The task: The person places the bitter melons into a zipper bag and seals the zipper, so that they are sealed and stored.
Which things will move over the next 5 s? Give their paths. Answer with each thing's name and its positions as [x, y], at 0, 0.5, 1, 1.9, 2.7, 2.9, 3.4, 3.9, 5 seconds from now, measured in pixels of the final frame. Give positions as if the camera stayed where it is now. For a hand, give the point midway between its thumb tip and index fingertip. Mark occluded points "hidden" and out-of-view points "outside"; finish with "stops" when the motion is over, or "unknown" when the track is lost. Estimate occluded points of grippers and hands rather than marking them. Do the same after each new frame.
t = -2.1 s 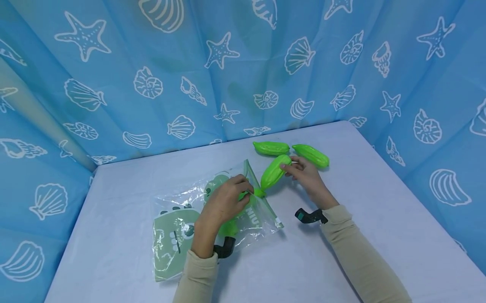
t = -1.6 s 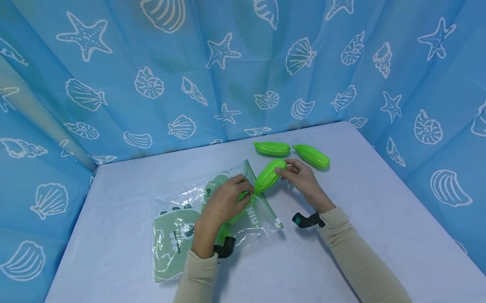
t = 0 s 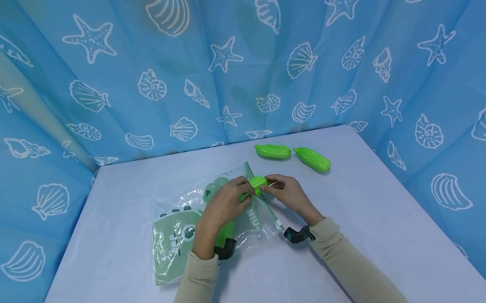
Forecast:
green toy bitter melon: [254, 186] [246, 194] [242, 199] [242, 199] hidden hidden hidden hidden hidden
green toy bitter melon: [314, 159] [314, 159] [314, 159] [312, 157] [316, 156] [319, 155] [314, 152] [303, 154] [277, 173]
right hand: [264, 182] [258, 188] [266, 180] [315, 154] [322, 156] [324, 156] [319, 151] [308, 153] [283, 169]

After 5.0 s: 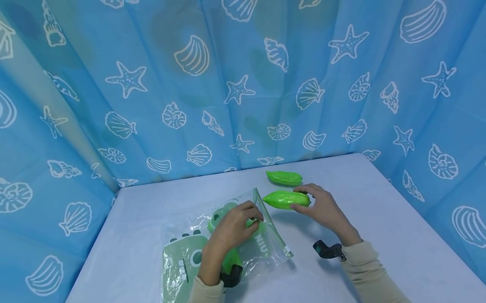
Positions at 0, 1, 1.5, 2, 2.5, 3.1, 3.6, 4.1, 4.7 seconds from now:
green toy bitter melon: [287, 199] [273, 214] [273, 215] [270, 219] [269, 223] [268, 222] [270, 226] stops
right hand: [293, 196] [278, 210] [277, 213] [271, 216] [266, 221] [269, 217] [291, 188] [296, 177] [298, 180]

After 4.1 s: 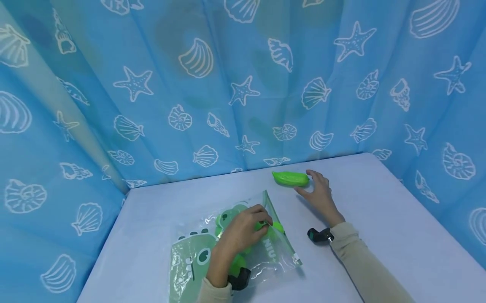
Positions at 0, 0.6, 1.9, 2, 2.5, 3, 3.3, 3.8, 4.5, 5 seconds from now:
green toy bitter melon: [292, 178] [296, 179] [296, 185] [295, 185] [293, 191] [294, 202] [291, 211] [285, 216] [279, 220] [278, 221]
right hand: [302, 178] [305, 180] [308, 184] [308, 185] [307, 188] [308, 198] [304, 205] [297, 210] [287, 215] [284, 217]

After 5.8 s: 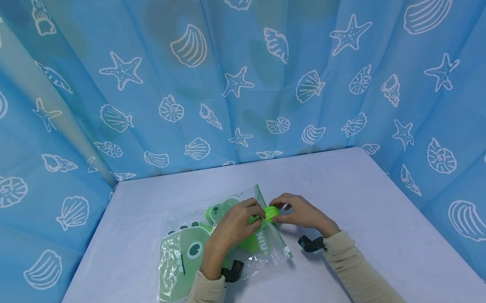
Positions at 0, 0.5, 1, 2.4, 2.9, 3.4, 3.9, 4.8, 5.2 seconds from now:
clear zipper bag with green dinosaur print: [218, 247] [217, 248] [216, 247] [232, 246] [246, 241] [260, 238] [281, 225] [292, 199] [280, 201]
green toy bitter melon: [268, 214] [266, 215] [264, 216] [280, 228] [284, 230] [281, 237] [304, 227] [295, 192] [289, 198]
left hand: [266, 216] [267, 217] [267, 217] [270, 215] [258, 213] [250, 208] [230, 195] [232, 194] [211, 185]
right hand: [273, 211] [269, 212] [266, 212] [284, 185] [288, 182] [301, 182] [334, 168] [360, 162] [351, 159]

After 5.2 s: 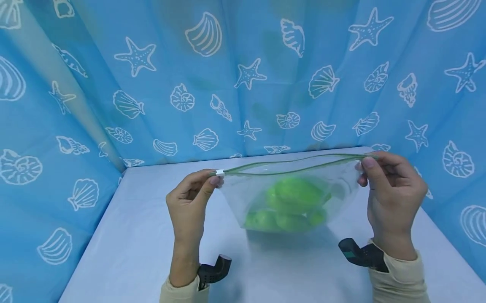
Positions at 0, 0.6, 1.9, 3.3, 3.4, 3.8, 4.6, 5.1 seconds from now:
clear zipper bag with green dinosaur print: [289, 194] [284, 206] [283, 212] [281, 209] stops
green toy bitter melon: [298, 192] [289, 211] [285, 214] stops
right hand: [364, 156] [283, 167] [254, 177] [287, 179] [289, 178] [295, 178] [310, 177] [320, 177]

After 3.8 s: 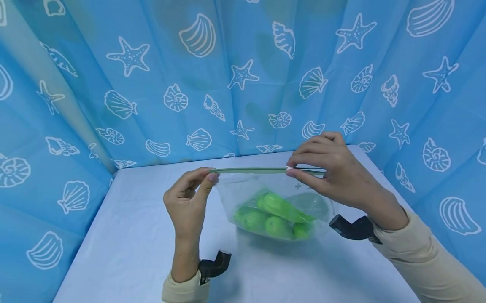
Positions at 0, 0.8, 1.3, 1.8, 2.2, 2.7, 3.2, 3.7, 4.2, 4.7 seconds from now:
right hand: [289, 173] [304, 172] [313, 172] [323, 173] [329, 173] [336, 173] [339, 174] [345, 177] [316, 212] unknown

